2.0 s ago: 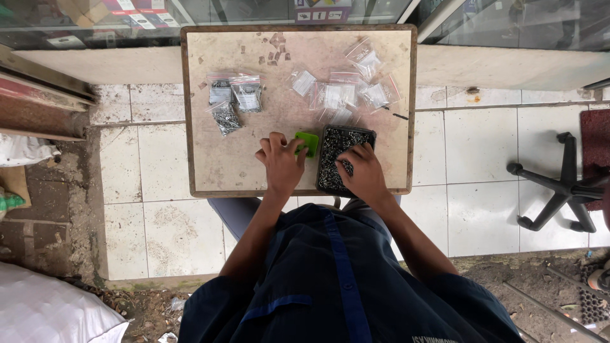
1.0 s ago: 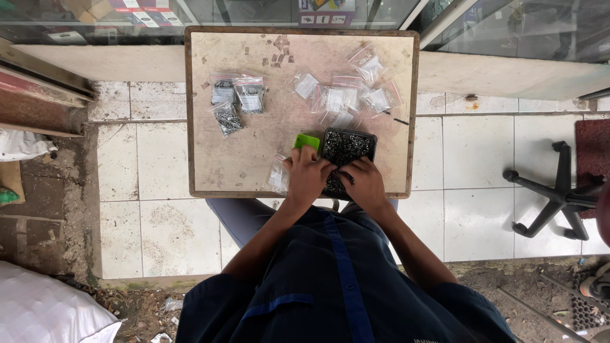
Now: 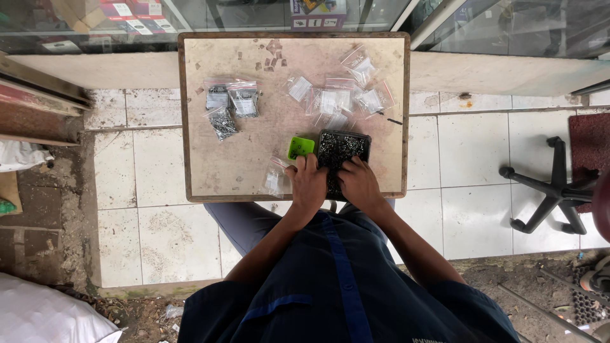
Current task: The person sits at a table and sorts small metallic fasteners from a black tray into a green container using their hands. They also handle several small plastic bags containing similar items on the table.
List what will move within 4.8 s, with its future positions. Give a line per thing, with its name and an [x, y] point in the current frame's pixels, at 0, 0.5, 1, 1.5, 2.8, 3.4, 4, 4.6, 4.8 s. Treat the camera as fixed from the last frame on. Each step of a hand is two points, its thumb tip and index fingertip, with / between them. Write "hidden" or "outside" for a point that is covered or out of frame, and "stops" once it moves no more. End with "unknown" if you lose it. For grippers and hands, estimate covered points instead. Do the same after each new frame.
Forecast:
left hand: [325, 167]/[321, 179] [297, 147]/[289, 152] [326, 168]/[320, 168] [317, 151]/[312, 154] [331, 173]/[323, 178] [320, 172]/[315, 172] [296, 143]/[288, 147] [337, 179]/[328, 183] [331, 172]/[326, 184]
right hand: [339, 177]/[341, 179] [325, 168]/[326, 168] [338, 177]/[341, 176] [336, 174]/[340, 173] [343, 164]/[341, 165] [324, 141]/[327, 130] [350, 169]/[358, 172] [346, 182]/[348, 178] [343, 182]/[345, 179]

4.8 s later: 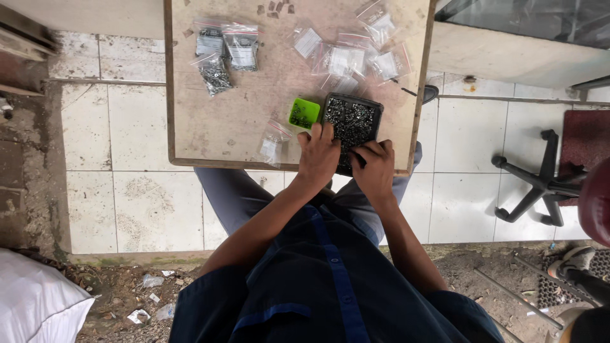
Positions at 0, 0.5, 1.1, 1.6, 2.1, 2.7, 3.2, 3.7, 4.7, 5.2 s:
left hand: [335, 142]/[330, 155] [348, 144]/[338, 153] [307, 120]/[302, 120] [328, 149]/[325, 155] [333, 146]/[324, 155] [307, 119]/[299, 116] [328, 152]/[324, 154] [316, 118]/[305, 122] [326, 144]/[322, 149] [328, 141]/[319, 147]
right hand: [349, 153]/[352, 150] [360, 136]/[358, 134] [338, 149]/[341, 135] [341, 154]/[340, 149] [339, 151]/[339, 151] [343, 147]/[341, 146] [325, 128]/[325, 115] [336, 156]/[337, 155] [339, 161]/[339, 157] [335, 157]/[338, 153]

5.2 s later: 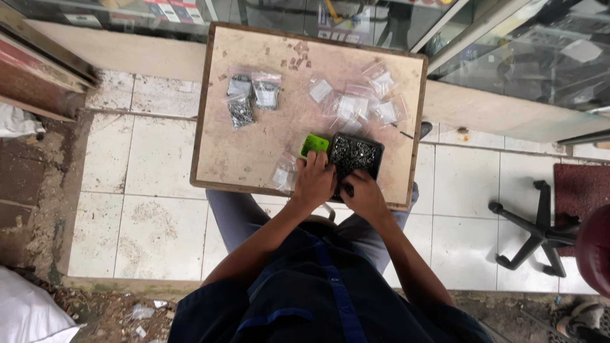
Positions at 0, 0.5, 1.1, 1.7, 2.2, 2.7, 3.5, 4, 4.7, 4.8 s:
left hand: [336, 173]/[328, 177] [341, 181]/[333, 181] [314, 156]/[312, 154] [336, 177]/[329, 180] [328, 148]/[320, 149] [331, 177]/[330, 168] [339, 175]/[331, 176] [312, 145]/[306, 147] [340, 170]/[338, 166] [323, 156]/[322, 158]
right hand: [341, 187]/[344, 184] [345, 181]/[347, 181] [338, 154]/[338, 145] [350, 179]/[347, 178] [350, 169]/[349, 166] [346, 184]/[348, 170] [360, 174]/[358, 175] [355, 166]/[355, 166] [349, 187]/[352, 179] [349, 186]/[352, 179]

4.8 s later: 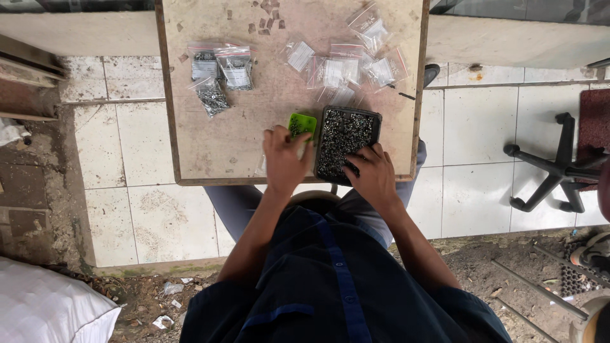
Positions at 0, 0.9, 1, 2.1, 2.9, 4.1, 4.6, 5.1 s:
left hand: [310, 140]/[310, 142] [312, 130]/[303, 137] [323, 137]/[311, 143] [307, 134]/[302, 135] [303, 147]/[301, 148] [336, 134]/[333, 151] [320, 129]/[313, 129] [309, 131]/[306, 132]
right hand: [345, 167]/[347, 159] [351, 165]/[352, 162] [351, 163]/[352, 162] [349, 164]/[350, 162] [333, 136]/[328, 125] [353, 148]/[354, 147] [353, 149]/[356, 149] [336, 137]/[336, 136]

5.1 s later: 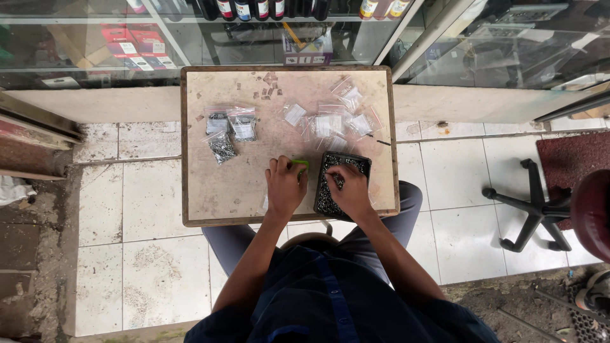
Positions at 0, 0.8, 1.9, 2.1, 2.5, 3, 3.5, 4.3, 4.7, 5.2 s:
left hand: [305, 170]/[302, 172] [317, 196]/[313, 188] [339, 192]/[333, 195] [331, 186]/[326, 186] [293, 178]/[292, 170] [329, 198]/[323, 200] [333, 189]/[323, 193] [300, 166]/[289, 172] [282, 158]/[272, 174] [331, 190]/[329, 187]
right hand: [327, 174]/[327, 173] [310, 164]/[305, 155] [342, 192]/[341, 185] [342, 187]/[342, 182] [320, 169]/[317, 159] [336, 199]/[333, 196] [337, 190]/[339, 188] [340, 183]/[343, 183] [322, 170]/[324, 170] [361, 178]/[362, 170]

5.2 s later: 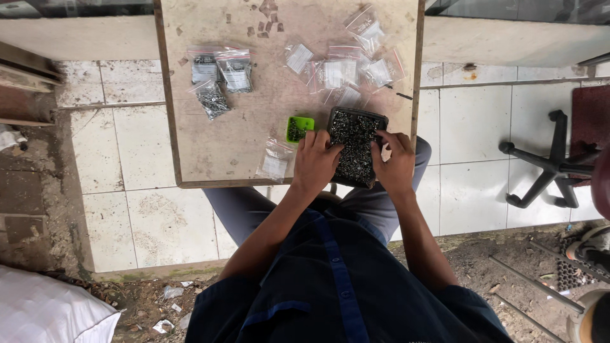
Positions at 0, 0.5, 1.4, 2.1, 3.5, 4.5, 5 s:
black tray of metal fasteners: [355, 148] [340, 142] stops
left hand: [340, 151]/[338, 149] [323, 146]/[325, 147] [347, 152]/[343, 149] [294, 137]/[292, 133] [325, 159]/[323, 145] [313, 135]/[312, 130] [277, 135]/[276, 131]
right hand: [375, 140]/[379, 131] [368, 136]/[365, 125] [352, 153]/[351, 153] [351, 140]/[348, 137] [330, 151]/[329, 146] [350, 139]/[344, 132] [318, 124]/[315, 113]

